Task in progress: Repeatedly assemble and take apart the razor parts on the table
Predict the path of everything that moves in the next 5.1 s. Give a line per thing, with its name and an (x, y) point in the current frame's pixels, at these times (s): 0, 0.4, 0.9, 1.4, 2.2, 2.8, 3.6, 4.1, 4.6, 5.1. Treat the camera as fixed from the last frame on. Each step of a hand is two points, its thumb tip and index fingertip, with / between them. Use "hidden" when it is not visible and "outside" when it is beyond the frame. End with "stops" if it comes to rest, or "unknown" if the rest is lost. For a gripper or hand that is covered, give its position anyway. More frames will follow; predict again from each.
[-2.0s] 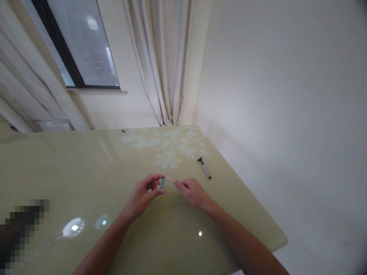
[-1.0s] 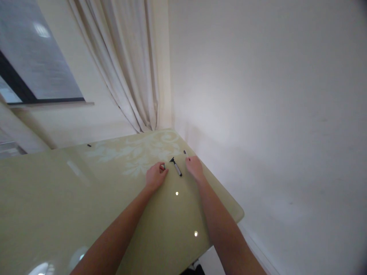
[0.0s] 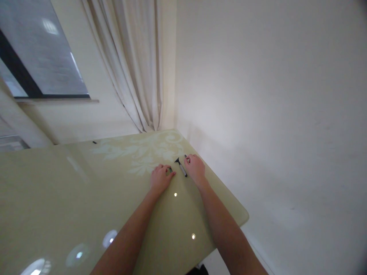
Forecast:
white toothbrush with dark bristles: (187, 158) (187, 165) (187, 165) (187, 165) (174, 168) (144, 175) stops
black and silver razor handle: (182, 169) (180, 164) (165, 169) (139, 178) (137, 185) (131, 186) stops
green and black razor cartridge: (170, 170) (158, 173) (123, 186) (123, 185) (121, 186) (121, 186) hidden hidden (116, 194) (122, 188)
green and black razor cartridge: (177, 160) (177, 160) (158, 164) (134, 173) (131, 175) stops
left hand: (173, 172)/(170, 168) (160, 174)/(158, 172) (126, 188)/(125, 184) (124, 188)/(124, 183) (140, 194)/(143, 184) (137, 195)/(138, 190) (101, 229)/(105, 213) (49, 274)/(61, 256) (117, 198)/(123, 193) (124, 190)/(129, 184)
right hand: (186, 159)/(186, 160) (181, 166)/(181, 164) (166, 170)/(165, 167) (140, 180)/(140, 177) (181, 173)/(177, 170) (154, 183)/(150, 180) (147, 187)/(145, 183) (144, 186)/(144, 184) (146, 184)/(145, 182) (148, 185)/(148, 186)

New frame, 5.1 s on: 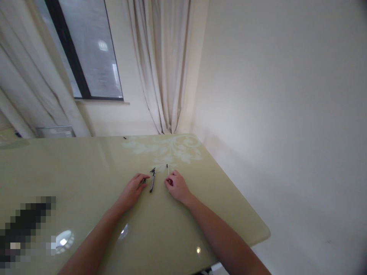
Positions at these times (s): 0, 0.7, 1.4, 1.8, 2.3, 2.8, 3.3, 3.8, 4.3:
black and silver razor handle: (153, 182) (153, 179) (164, 180) (169, 177) (164, 183) (164, 184) (178, 173) (193, 164) (194, 164)
green and black razor cartridge: (153, 170) (153, 170) (167, 163) (161, 172) (157, 183) (155, 181) (158, 183) (181, 175) (188, 175)
left hand: (145, 182)/(149, 179) (152, 185)/(147, 190) (163, 188)/(158, 196) (153, 181)/(154, 172) (159, 189)/(160, 179) (157, 187)/(158, 176) (159, 187)/(158, 178) (181, 179)/(181, 171) (177, 177)/(175, 169)
right hand: (166, 182)/(165, 184) (166, 181)/(170, 184) (166, 173)/(162, 180) (169, 173)/(165, 183) (163, 182)/(168, 193) (163, 182)/(170, 193) (175, 167)/(176, 179) (191, 156)/(188, 167) (193, 156)/(189, 166)

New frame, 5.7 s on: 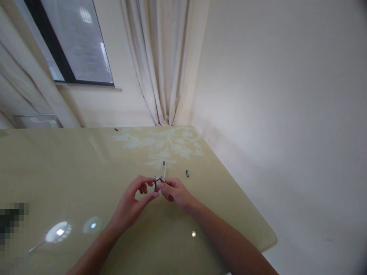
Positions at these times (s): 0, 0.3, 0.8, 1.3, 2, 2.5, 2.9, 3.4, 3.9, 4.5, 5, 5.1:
black and silver razor handle: (163, 181) (161, 183) (159, 185) (158, 186) (159, 185) (159, 186) (159, 187) (159, 188) (160, 186) (161, 186) (160, 188) (161, 190)
right hand: (159, 184)/(158, 193) (163, 180)/(158, 193) (160, 184)/(156, 194) (160, 186)/(156, 195) (161, 184)/(156, 194) (161, 185)/(156, 194) (160, 186)/(155, 195) (159, 188)/(157, 197) (161, 184)/(156, 194) (160, 188)/(158, 195) (161, 188)/(156, 202) (162, 187)/(155, 205)

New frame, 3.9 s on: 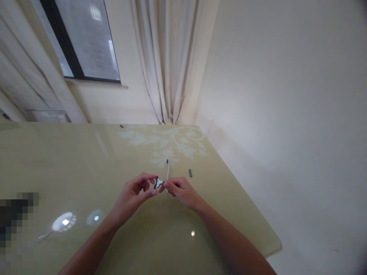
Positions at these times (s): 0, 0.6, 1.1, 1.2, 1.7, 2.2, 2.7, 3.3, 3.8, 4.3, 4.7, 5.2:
left hand: (156, 189)/(157, 179) (158, 190)/(157, 180) (158, 191)/(158, 180) (158, 192)/(158, 180) (159, 195)/(160, 182) (159, 198)/(158, 184) (156, 196)/(157, 183) (158, 196)/(157, 182) stops
right hand: (164, 182)/(159, 191) (163, 185)/(161, 193) (164, 186)/(158, 200) (165, 185)/(158, 202) (166, 188)/(167, 201) (166, 189)/(167, 202) (167, 187)/(164, 202) (166, 189)/(161, 203) (165, 190)/(161, 203) (165, 191)/(162, 204) (166, 190)/(165, 205) (167, 188)/(163, 202)

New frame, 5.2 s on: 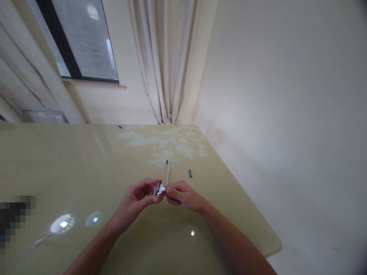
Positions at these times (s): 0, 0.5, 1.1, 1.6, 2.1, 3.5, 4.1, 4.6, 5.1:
white toothbrush with dark bristles: (167, 174) (167, 174) (167, 174) (167, 174) (167, 174) (167, 174) (167, 174) (162, 177) (173, 164)
black and silver razor handle: (165, 190) (164, 192) (164, 193) (164, 191) (163, 190) (164, 190) (190, 164) (196, 174) (197, 175)
green and black razor cartridge: (158, 188) (158, 191) (158, 192) (157, 190) (157, 190) (156, 188) (183, 162) (195, 161) (196, 162)
left hand: (160, 197)/(160, 182) (160, 200)/(159, 184) (159, 204)/(162, 185) (159, 201)/(161, 183) (158, 201)/(160, 183) (159, 199)/(159, 183) (164, 192)/(168, 178) (158, 187)/(158, 185) (168, 171)/(167, 173)
right hand: (167, 190)/(163, 204) (166, 192)/(163, 205) (166, 193)/(169, 206) (167, 191)/(165, 207) (165, 191)/(168, 205) (161, 194)/(164, 202) (187, 161)/(185, 164) (195, 164)/(195, 167) (189, 156)/(187, 162)

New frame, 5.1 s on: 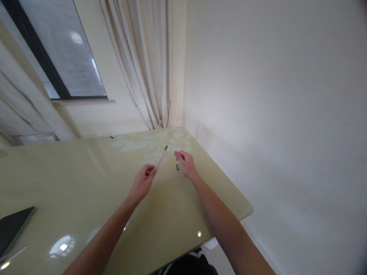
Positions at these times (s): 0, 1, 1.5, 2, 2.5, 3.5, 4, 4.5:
white toothbrush with dark bristles: (161, 160) (163, 165) (162, 170) (163, 169) (162, 172) (156, 175) stops
green and black razor cartridge: (177, 167) (153, 180) (153, 179) (154, 180) (158, 183) (146, 177) stops
left hand: (157, 168)/(157, 170) (155, 181)/(151, 177) (158, 182)/(151, 177) (156, 182)/(152, 182) (161, 187)/(157, 176) (149, 179)/(147, 171) stops
right hand: (175, 152)/(174, 159) (158, 169)/(161, 174) (154, 177)/(156, 180) (155, 177)/(159, 180) (152, 182)/(157, 185) (157, 174)/(156, 180) stops

